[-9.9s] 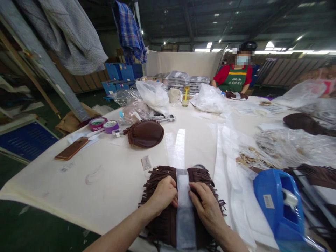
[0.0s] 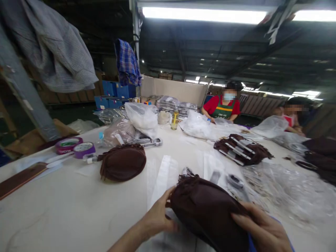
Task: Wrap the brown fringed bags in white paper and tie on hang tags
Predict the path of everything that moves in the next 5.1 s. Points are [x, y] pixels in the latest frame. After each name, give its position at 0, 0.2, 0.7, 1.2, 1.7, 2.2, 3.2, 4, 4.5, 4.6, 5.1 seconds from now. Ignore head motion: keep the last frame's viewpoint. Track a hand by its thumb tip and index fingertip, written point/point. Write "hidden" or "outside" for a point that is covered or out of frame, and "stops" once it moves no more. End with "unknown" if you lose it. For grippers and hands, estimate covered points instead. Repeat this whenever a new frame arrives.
brown fringed bag: [209, 212] [210, 190] [179, 208] [167, 237] [165, 232] [167, 224] [167, 228] [169, 216] [169, 217] [168, 217] [172, 220]
left hand: [176, 223]/[178, 189] [188, 192]/[187, 173] [157, 214]/[155, 196] outside/[150, 211] [130, 233]/[132, 227] [156, 191]/[155, 193] [150, 199]/[149, 205] [145, 217]/[148, 201] [150, 209]/[144, 202] [149, 214]/[145, 202] [147, 225]/[147, 204]
right hand: [234, 211]/[229, 206] [228, 179]/[226, 177] [209, 218]/[211, 217] outside/[199, 234] [206, 217]/[205, 226] [199, 199]/[197, 199] [189, 248]/[193, 242] [194, 249]/[193, 219] [189, 228]/[192, 219] [189, 226]/[193, 218] [193, 227]/[195, 218]

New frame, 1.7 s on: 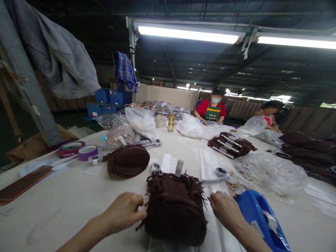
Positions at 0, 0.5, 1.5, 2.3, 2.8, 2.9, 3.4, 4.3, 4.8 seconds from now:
brown fringed bag: [175, 209] [175, 207] [176, 205] [177, 193] [177, 195] [176, 196] [180, 197] [179, 199] [177, 196]
left hand: [146, 211]/[146, 208] [162, 180]/[161, 183] [159, 185]/[159, 191] [159, 195]/[158, 186] [161, 191]/[155, 187] [160, 194]/[155, 187] [161, 202]/[157, 188] [166, 199]/[165, 187] [162, 194]/[156, 187]
right hand: [206, 194]/[206, 202] [199, 183]/[197, 185] [196, 214]/[198, 213] [199, 211]/[196, 195] [194, 199]/[196, 195] [194, 199]/[196, 195] [196, 201]/[198, 196] [197, 200]/[198, 195] [191, 202]/[195, 197]

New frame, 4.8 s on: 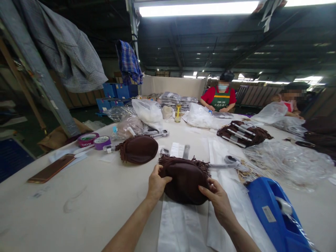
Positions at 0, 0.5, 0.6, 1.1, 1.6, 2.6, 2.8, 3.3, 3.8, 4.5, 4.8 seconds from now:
left hand: [171, 179]/[165, 172] [167, 179]/[164, 174] [168, 176]/[163, 170] [165, 184]/[158, 180] [162, 181]/[156, 180] [179, 190]/[185, 184] [178, 193]/[181, 183] [174, 189]/[183, 186] [181, 187]/[181, 194] [181, 196]/[182, 192] [180, 199]/[182, 195]
right hand: [200, 186]/[204, 182] [203, 185]/[204, 183] [205, 184]/[207, 182] [200, 189]/[211, 191] [203, 190]/[211, 191] [200, 195]/[206, 196] [201, 195]/[206, 196] [201, 196]/[206, 195] [200, 194]/[204, 193] [204, 196]/[205, 191] [208, 197]/[209, 195]

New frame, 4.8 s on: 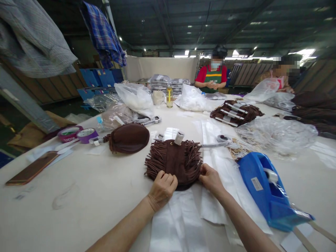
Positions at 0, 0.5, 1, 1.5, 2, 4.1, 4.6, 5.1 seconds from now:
brown fringed bag: [174, 164] [182, 162] [183, 161] [181, 162] [177, 161] [171, 159] [171, 159] [177, 161]
left hand: [174, 182]/[176, 178] [168, 189]/[172, 178] [148, 172]/[151, 168] [144, 172]/[147, 169] [170, 186]/[174, 179] unknown
right hand: [202, 176]/[202, 174] [179, 192]/[172, 180] [178, 185]/[175, 186] stops

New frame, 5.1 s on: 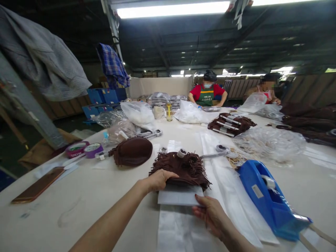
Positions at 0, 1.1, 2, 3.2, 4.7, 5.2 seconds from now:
brown fringed bag: [180, 173] [179, 179] stops
white paper strip: [186, 230] [186, 230] [186, 230] [186, 230] [181, 172] [182, 177]
left hand: [163, 183]/[181, 179] [180, 199]/[184, 189] [178, 195]/[183, 189] [183, 187]/[183, 175] [187, 156]/[184, 158] [186, 160]/[184, 159]
right hand: [192, 194]/[195, 197] [186, 185]/[180, 183] [194, 163]/[197, 157] [183, 185]/[178, 180] unknown

